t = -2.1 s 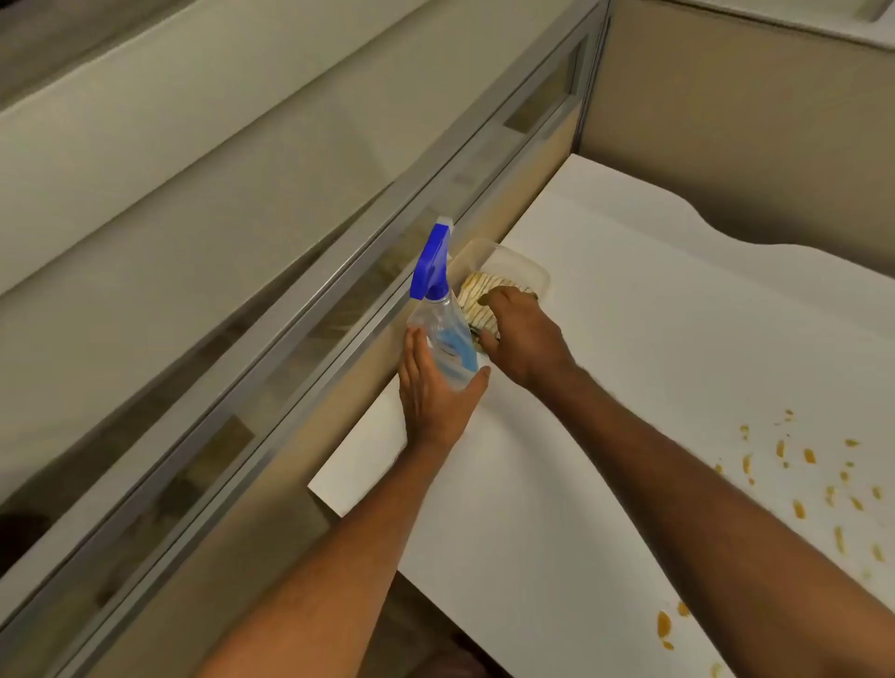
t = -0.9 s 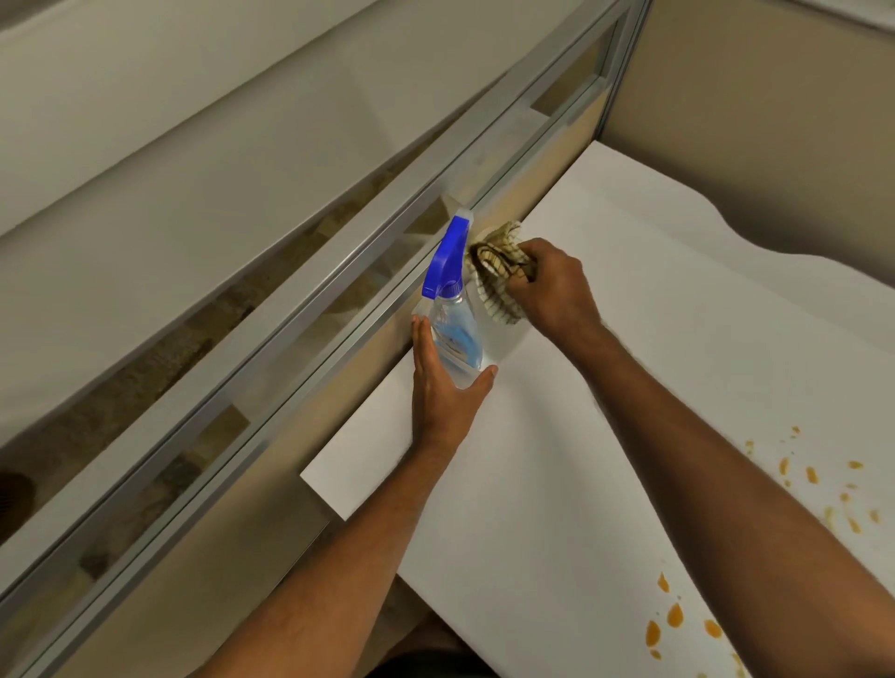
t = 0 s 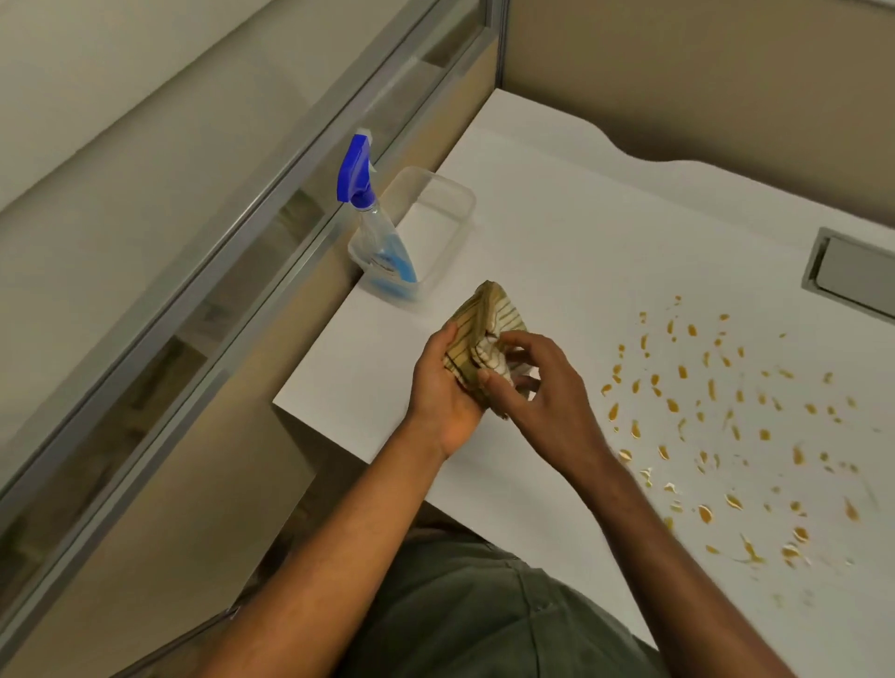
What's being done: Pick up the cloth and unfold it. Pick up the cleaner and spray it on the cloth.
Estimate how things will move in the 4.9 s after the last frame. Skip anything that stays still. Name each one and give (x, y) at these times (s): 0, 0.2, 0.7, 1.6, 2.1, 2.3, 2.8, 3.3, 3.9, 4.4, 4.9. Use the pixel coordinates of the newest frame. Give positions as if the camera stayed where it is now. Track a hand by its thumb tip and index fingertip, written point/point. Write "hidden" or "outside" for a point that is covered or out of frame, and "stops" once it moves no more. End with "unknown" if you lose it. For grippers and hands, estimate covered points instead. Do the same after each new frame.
green and white striped cloth: (484, 340) (491, 359) (486, 369) (483, 308) (452, 352) (437, 361) (383, 387) (369, 385) (371, 373) (383, 366) (414, 376)
spray bottle with blue trigger: (378, 228) (378, 228) (378, 228) (378, 228) (378, 228) (378, 228) (378, 228) (378, 228) (374, 176) (532, 348) (517, 456)
left hand: (455, 328)/(499, 318) (458, 345)/(498, 334) (381, 338)/(442, 343) (413, 337)/(454, 330) (412, 335)/(487, 310) (395, 314)/(457, 298) (340, 347)/(407, 331) (324, 344)/(394, 326) (325, 332)/(395, 316) (340, 325)/(412, 312) (365, 341)/(423, 331)
right hand: (482, 375)/(500, 336) (514, 370)/(512, 349) (579, 328)/(560, 330) (576, 283)/(552, 265) (489, 423)/(489, 398) (481, 426)/(480, 405) (462, 317)/(466, 302) (346, 213)/(386, 161) (359, 130)/(384, 92) (491, 239)/(469, 253) (433, 349)/(450, 380)

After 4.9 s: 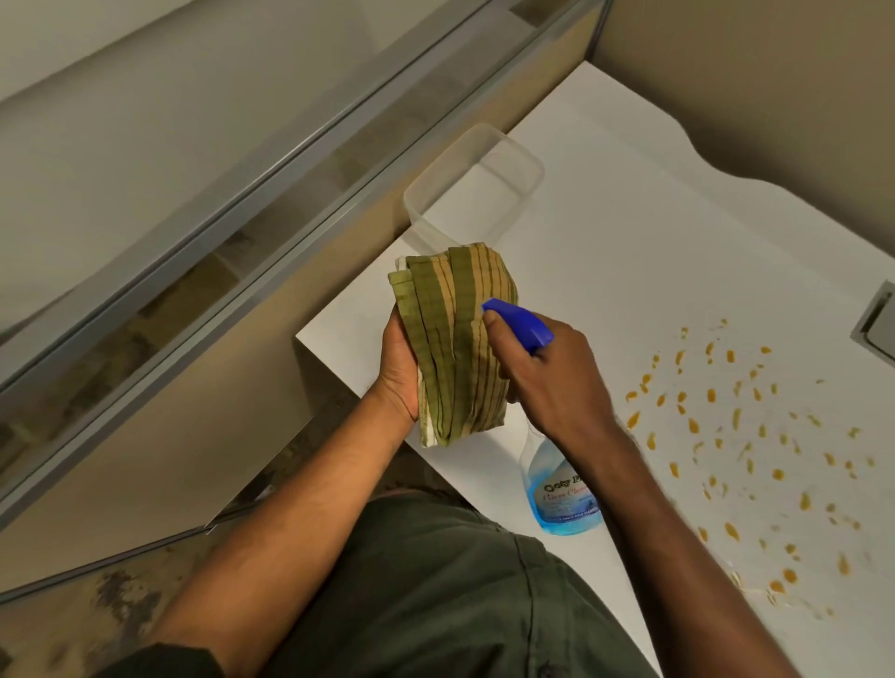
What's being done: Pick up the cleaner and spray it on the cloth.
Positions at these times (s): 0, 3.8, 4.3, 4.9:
green and white striped cloth: (453, 340) hidden hidden (420, 426)
spray bottle with blue trigger: (550, 440) hidden (364, 276) (363, 281)

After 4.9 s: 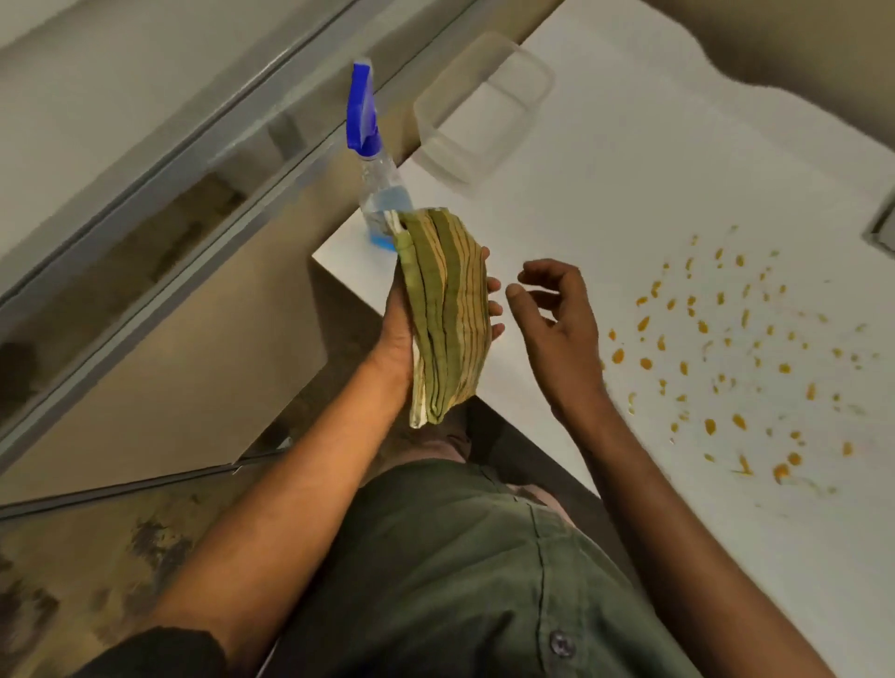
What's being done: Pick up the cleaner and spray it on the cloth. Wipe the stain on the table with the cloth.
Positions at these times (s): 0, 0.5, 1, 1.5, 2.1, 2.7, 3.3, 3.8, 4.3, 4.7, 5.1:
green and white striped cloth: (442, 310) (662, 418) (808, 428) (793, 461) (641, 428) (630, 407) (649, 372) (655, 417) (663, 377) (800, 511) (649, 401)
left hand: (428, 251)/(487, 271) (690, 360)/(682, 354) (705, 397)/(694, 396) (829, 416)/(842, 396) (637, 358)/(631, 362) (576, 320)/(571, 293) (569, 311)/(569, 282) (575, 312)/(571, 279) (572, 313)/(569, 279) (574, 321)/(572, 285) (575, 322)/(571, 286)
right hand: (513, 292)/(527, 272) (709, 415)/(720, 381) (866, 467)/(893, 443) (796, 492)/(725, 469) (699, 460)/(705, 454) (578, 406)/(586, 363) (609, 348)/(616, 318) (623, 396)/(633, 363) (634, 340)/(656, 320) (808, 470)/(841, 470) (620, 367)/(644, 341)

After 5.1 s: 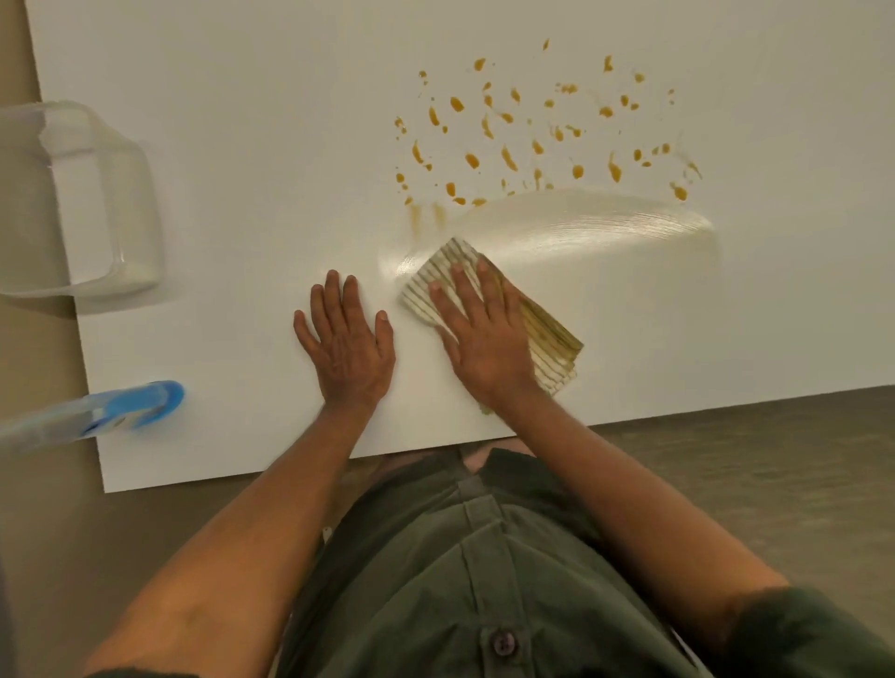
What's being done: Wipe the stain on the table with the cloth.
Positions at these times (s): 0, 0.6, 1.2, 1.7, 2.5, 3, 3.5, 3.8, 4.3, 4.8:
green and white striped cloth: (489, 327) (539, 284) (557, 348) (449, 212) (417, 201) (500, 348) (413, 185) (534, 325) (469, 272) (683, 305)
right hand: (440, 324)/(438, 278) (495, 255)/(522, 213) (506, 342)/(514, 298) (396, 221)/(390, 180) (364, 202)/(346, 166) (458, 368)/(437, 331) (366, 194)/(359, 153) (492, 334)/(474, 298) (423, 269)/(432, 225) (665, 257)/(704, 238)

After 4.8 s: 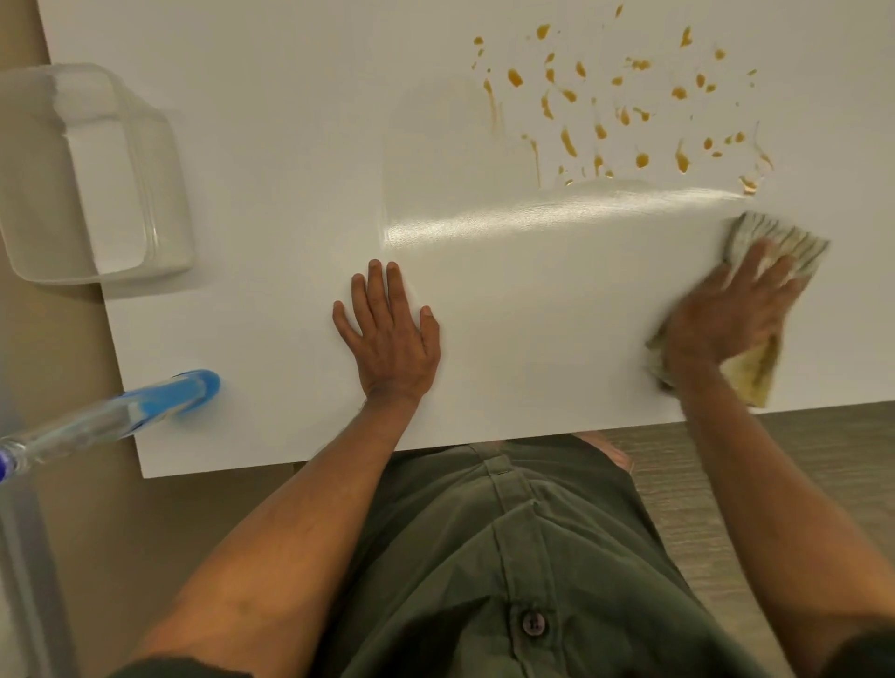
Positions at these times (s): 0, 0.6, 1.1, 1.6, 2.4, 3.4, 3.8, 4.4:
green and white striped cloth: (743, 310) (758, 289) (665, 269) (592, 291) (474, 224) (473, 88) (549, 268) (654, 164)
left hand: (415, 310)/(379, 270) (412, 309)/(378, 271) (417, 308)/(379, 272) (611, 268)/(569, 228) (500, 199)/(451, 171) (511, 63)/(468, 23) (583, 257)/(561, 208) (700, 163)/(692, 103)
right hand: (731, 260)/(773, 239) (704, 282)/(706, 237) (615, 252)/(644, 206) (691, 252)/(680, 213) (777, 244)/(808, 195) (767, 244)/(800, 193) stops

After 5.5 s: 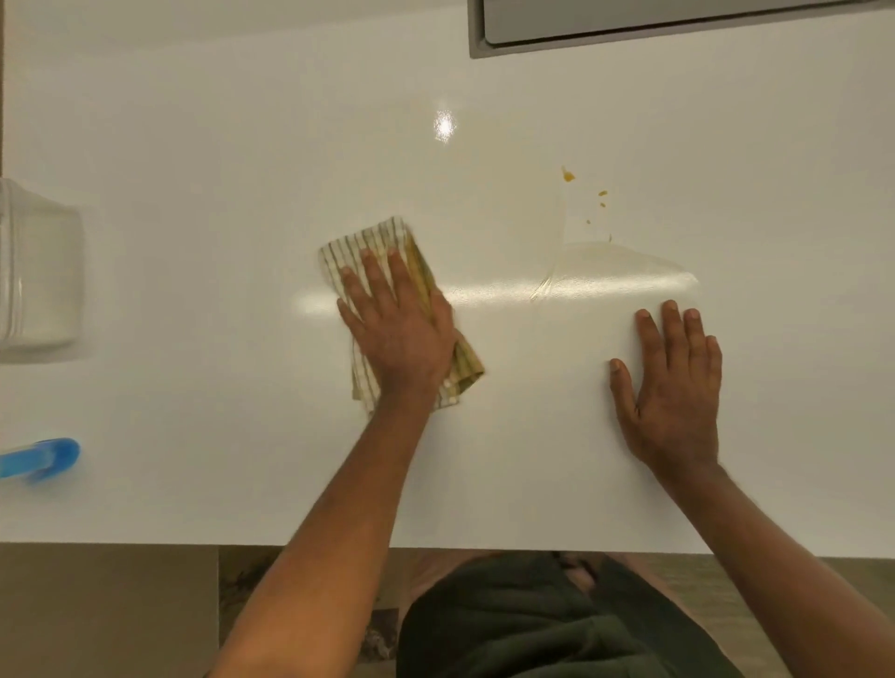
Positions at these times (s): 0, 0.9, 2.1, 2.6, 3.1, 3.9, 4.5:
green and white striped cloth: (397, 316) (386, 258) (241, 305) (376, 452) (426, 317) (554, 416) (672, 211)
left hand: (450, 295)/(407, 256) (422, 246)/(391, 198) (273, 288)/(234, 259) (408, 440)/(381, 388) (465, 308)/(430, 263) (422, 312)/(398, 269) (416, 303)/(388, 257)
right hand: (627, 361)/(658, 312) (631, 365)/(659, 318) (628, 364)/(658, 317) (632, 362)/(659, 315) (631, 360)/(657, 314) (517, 402)/(540, 352) (642, 184)/(683, 147)

